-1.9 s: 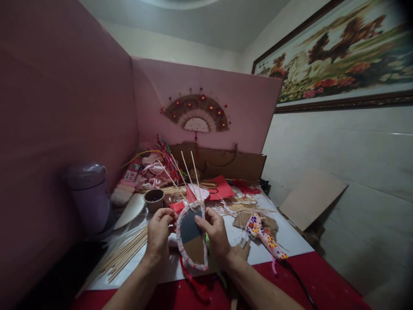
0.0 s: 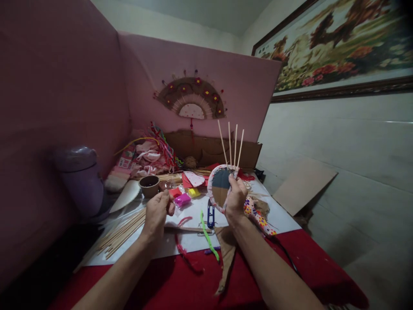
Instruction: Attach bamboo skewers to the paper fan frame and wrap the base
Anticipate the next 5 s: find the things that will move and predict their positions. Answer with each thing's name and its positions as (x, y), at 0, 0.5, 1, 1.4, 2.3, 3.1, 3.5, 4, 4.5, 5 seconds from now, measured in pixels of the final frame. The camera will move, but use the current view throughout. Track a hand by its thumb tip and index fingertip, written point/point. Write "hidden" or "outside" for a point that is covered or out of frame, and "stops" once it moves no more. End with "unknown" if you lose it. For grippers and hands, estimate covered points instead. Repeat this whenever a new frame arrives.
semicircular cardboard fan frame with pink trim and skewers: (221, 188) (235, 181) (234, 182) (226, 185) (229, 183) (211, 195) (210, 195) (204, 199) (187, 207) (178, 210)
left hand: (172, 190)/(174, 200) (193, 206)/(194, 210) (203, 200)/(204, 203) (199, 191)/(195, 198) (225, 209)/(228, 210) (156, 208)/(154, 210) (155, 216)/(152, 218) (159, 205)/(159, 212) (187, 194)/(190, 189) (180, 194)/(179, 191)
right hand: (231, 175)/(229, 178) (248, 171)/(245, 178) (248, 171)/(245, 176) (237, 172)/(233, 176) (241, 171)/(238, 175) (218, 179)/(217, 182) (218, 179)/(216, 183) (211, 182)/(210, 185) (201, 188)/(199, 195) (201, 194)/(201, 189)

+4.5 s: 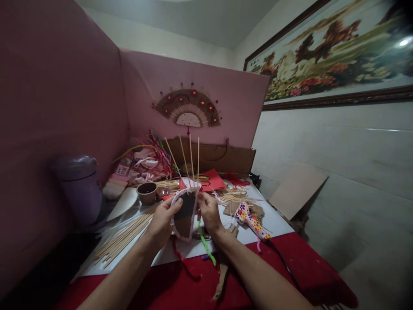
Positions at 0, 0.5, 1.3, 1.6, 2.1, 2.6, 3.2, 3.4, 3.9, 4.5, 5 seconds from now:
semicircular cardboard fan frame with pink trim and skewers: (185, 213) (176, 216) (177, 218) (178, 219) (177, 221) (184, 225) (188, 229) stops
floral-patterned hot glue gun: (250, 220) (250, 220) (247, 212) (244, 214) (255, 207) (262, 199) (217, 211) (216, 210) stops
left hand: (185, 200)/(187, 195) (178, 200)/(177, 197) (177, 203)/(179, 199) (177, 204)/(179, 200) (178, 203)/(180, 200) (188, 213)/(188, 206) (195, 222)/(197, 210) stops
right hand: (198, 194)/(196, 201) (198, 199)/(198, 195) (252, 215)/(250, 214) (245, 221)/(247, 214) (255, 214)/(252, 213) (254, 205)/(255, 215) (212, 221)/(216, 238) (211, 219)/(214, 234) (210, 217)/(213, 229) (211, 217)/(216, 232) (210, 215)/(212, 229)

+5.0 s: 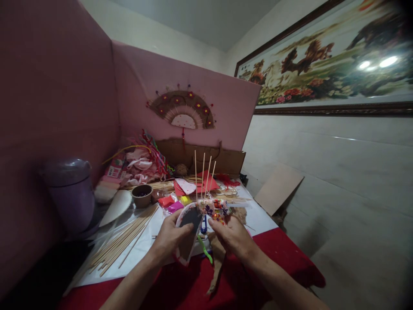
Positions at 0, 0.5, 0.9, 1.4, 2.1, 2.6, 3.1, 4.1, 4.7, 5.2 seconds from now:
right hand: (210, 218)/(212, 230) (210, 217)/(212, 231) (207, 218)/(205, 229) (208, 217)/(205, 225) (211, 217)/(208, 225) (208, 221)/(204, 227) (208, 220)/(205, 229) (205, 220)/(202, 229) (206, 219)/(203, 229) (207, 217)/(202, 222)

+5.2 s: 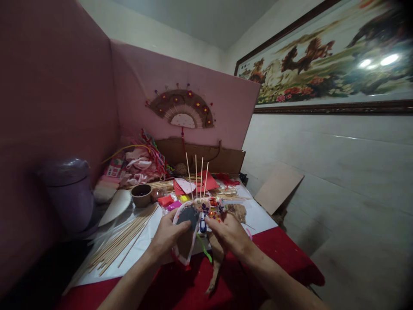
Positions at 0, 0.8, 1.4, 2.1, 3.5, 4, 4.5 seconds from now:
semicircular cardboard fan frame with pink trim and skewers: (185, 232) (184, 231) (185, 231) (184, 230) (133, 193) (134, 198) (153, 203)
floral-patterned hot glue gun: (214, 211) (209, 213) (213, 211) (231, 209) (234, 218) stops
bamboo skewer: (136, 240) (136, 240) (136, 240) (136, 240) (136, 240) (136, 251) (181, 177)
left hand: (193, 223)/(193, 213) (194, 221)/(193, 212) (193, 222)/(193, 213) (190, 219)/(189, 213) (142, 183)/(138, 178) (141, 188)/(137, 183) (155, 192)/(143, 177)
right hand: (206, 216)/(202, 221) (202, 219)/(199, 224) (206, 217)/(205, 226) (225, 211)/(226, 215) (155, 223)/(158, 226) (152, 230)/(153, 228) (195, 197)/(192, 199)

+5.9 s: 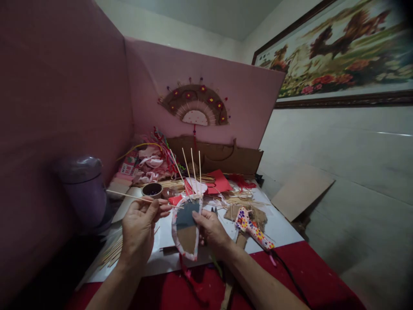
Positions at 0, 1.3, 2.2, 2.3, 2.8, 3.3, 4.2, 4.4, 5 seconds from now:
semicircular cardboard fan frame with pink trim and skewers: (187, 227) (181, 241) stops
bamboo skewer: (134, 197) (149, 199) (156, 199) (157, 199) stops
left hand: (162, 199)/(155, 200) (163, 197)/(160, 204) (166, 196)/(163, 203) stops
right hand: (194, 212)/(193, 221) (186, 226)/(185, 235) stops

